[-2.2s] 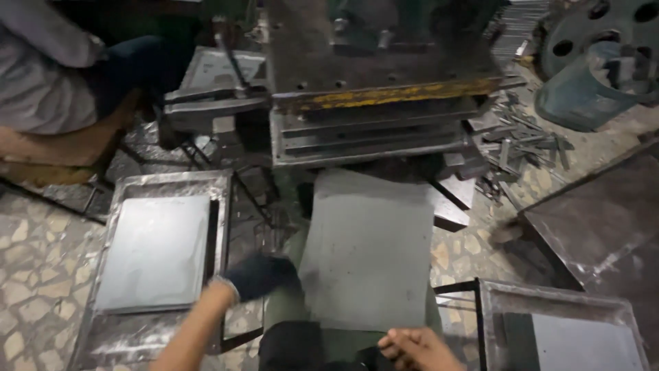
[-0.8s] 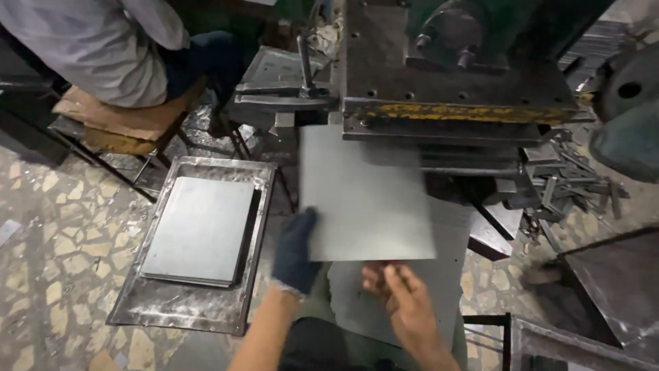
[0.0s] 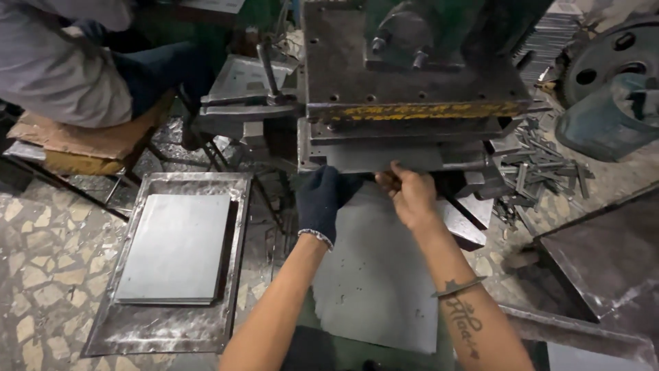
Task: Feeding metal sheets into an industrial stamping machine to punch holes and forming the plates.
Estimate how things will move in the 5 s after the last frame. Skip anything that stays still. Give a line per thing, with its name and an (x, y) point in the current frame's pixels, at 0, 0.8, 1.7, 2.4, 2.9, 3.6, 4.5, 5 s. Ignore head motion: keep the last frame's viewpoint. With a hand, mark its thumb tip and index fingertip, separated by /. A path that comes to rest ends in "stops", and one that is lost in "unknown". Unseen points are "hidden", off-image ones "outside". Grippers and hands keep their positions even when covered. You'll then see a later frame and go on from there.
grey metal sheet: (381, 149) (395, 150) (394, 262) (374, 262) stops
grey metal sheet: (175, 247) (175, 247) (175, 247) (168, 246) (172, 223) (267, 202) (384, 150) (395, 145)
left hand: (338, 167)/(335, 168) (349, 169)/(348, 168) (326, 313)/(317, 312) (234, 277)/(187, 271) (132, 273)/(137, 267) (226, 259)/(235, 239) (354, 173)/(354, 175) (351, 169)/(352, 173)
right hand: (393, 160)/(394, 167) (406, 161)/(408, 166) (403, 330)/(386, 333) (412, 306)/(398, 310) (394, 296)/(380, 300) (347, 270)/(335, 254) (392, 168)/(390, 174) (396, 162)/(396, 169)

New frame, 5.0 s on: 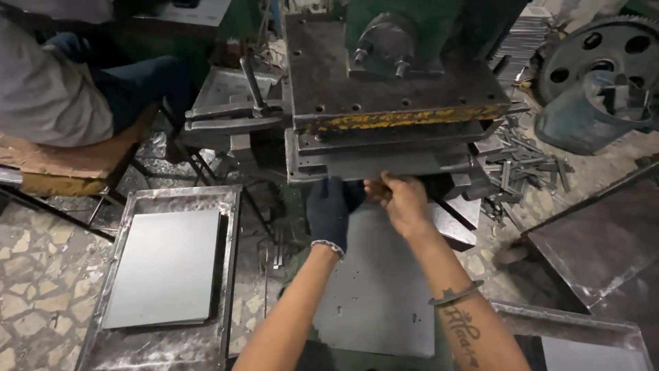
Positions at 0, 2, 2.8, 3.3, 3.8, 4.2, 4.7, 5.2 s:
grey metal sheet: (381, 155) (361, 285) stops
grey metal sheet: (165, 268) (169, 270) (208, 214) (370, 185) (369, 157) (375, 160) (379, 159) (378, 165)
grey metal sheet: hidden hidden (158, 269) (158, 269) (158, 269) (158, 269) (158, 269) (175, 286)
left hand: (338, 179)/(340, 182) (226, 283)/(172, 281) (159, 285)/(147, 268) (322, 221)/(326, 207) (333, 177)/(334, 181) (332, 183)/(335, 187) (235, 226)/(227, 223) (229, 304)/(198, 295)

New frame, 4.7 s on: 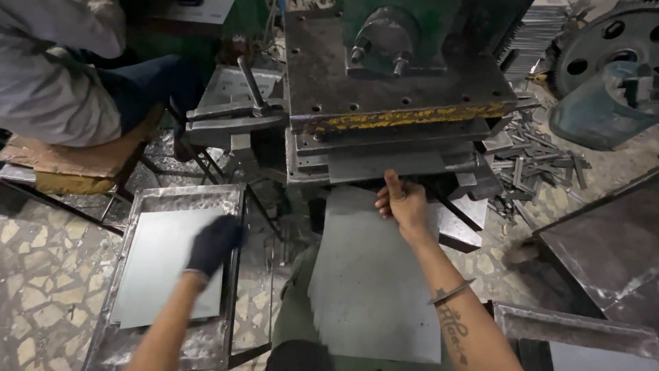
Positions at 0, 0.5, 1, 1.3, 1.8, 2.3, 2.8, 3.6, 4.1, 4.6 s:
grey metal sheet: (385, 157) (383, 163) (382, 188) (377, 261) stops
grey metal sheet: (170, 266) (186, 283) (145, 262) (158, 265) (166, 264) (119, 338) (296, 232) (349, 249) (371, 177) (373, 155)
left hand: (244, 225)/(236, 222) (239, 301)/(209, 291) (132, 289)/(113, 284) (201, 271)/(173, 250) (190, 274)/(155, 278) outside (251, 265)/(256, 267) (301, 280)/(302, 277) (316, 196)/(322, 192) (337, 176)/(337, 181)
right hand: (388, 170)/(381, 197) (388, 173)/(377, 193) (394, 220)/(376, 246) (395, 319)/(386, 337) (404, 295)/(390, 310) (381, 298)/(370, 311) (345, 324)/(336, 306) (368, 349)/(358, 340) (385, 202)/(380, 210) (384, 169)/(390, 178)

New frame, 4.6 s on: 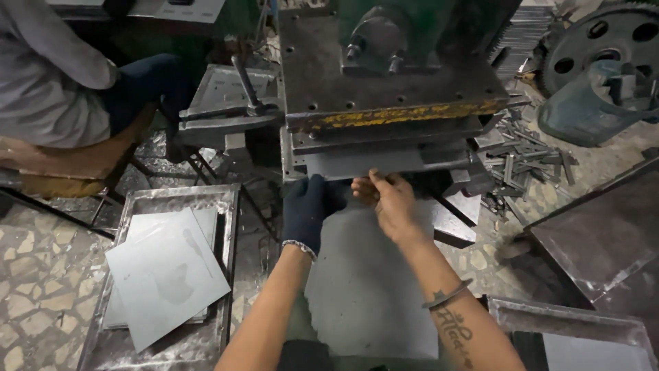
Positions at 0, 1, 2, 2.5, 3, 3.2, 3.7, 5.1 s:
grey metal sheet: (362, 155) (379, 155) (351, 281) (385, 282) stops
grey metal sheet: (167, 278) (167, 278) (167, 278) (150, 291) (230, 255) (332, 245) (373, 157) (382, 156)
left hand: (327, 176)/(327, 180) (348, 174)/(343, 180) (284, 299)/(284, 296) (153, 325)/(110, 342) (192, 325)/(188, 296) (275, 266)/(279, 262) (329, 184)/(330, 189) (233, 289)/(192, 293)
right hand: (374, 168)/(379, 177) (387, 164)/(388, 179) (391, 349)/(377, 362) (410, 310)/(395, 314) (371, 312)/(359, 313) (352, 345)/(366, 348) (381, 177)/(384, 180) (392, 175)/(389, 177)

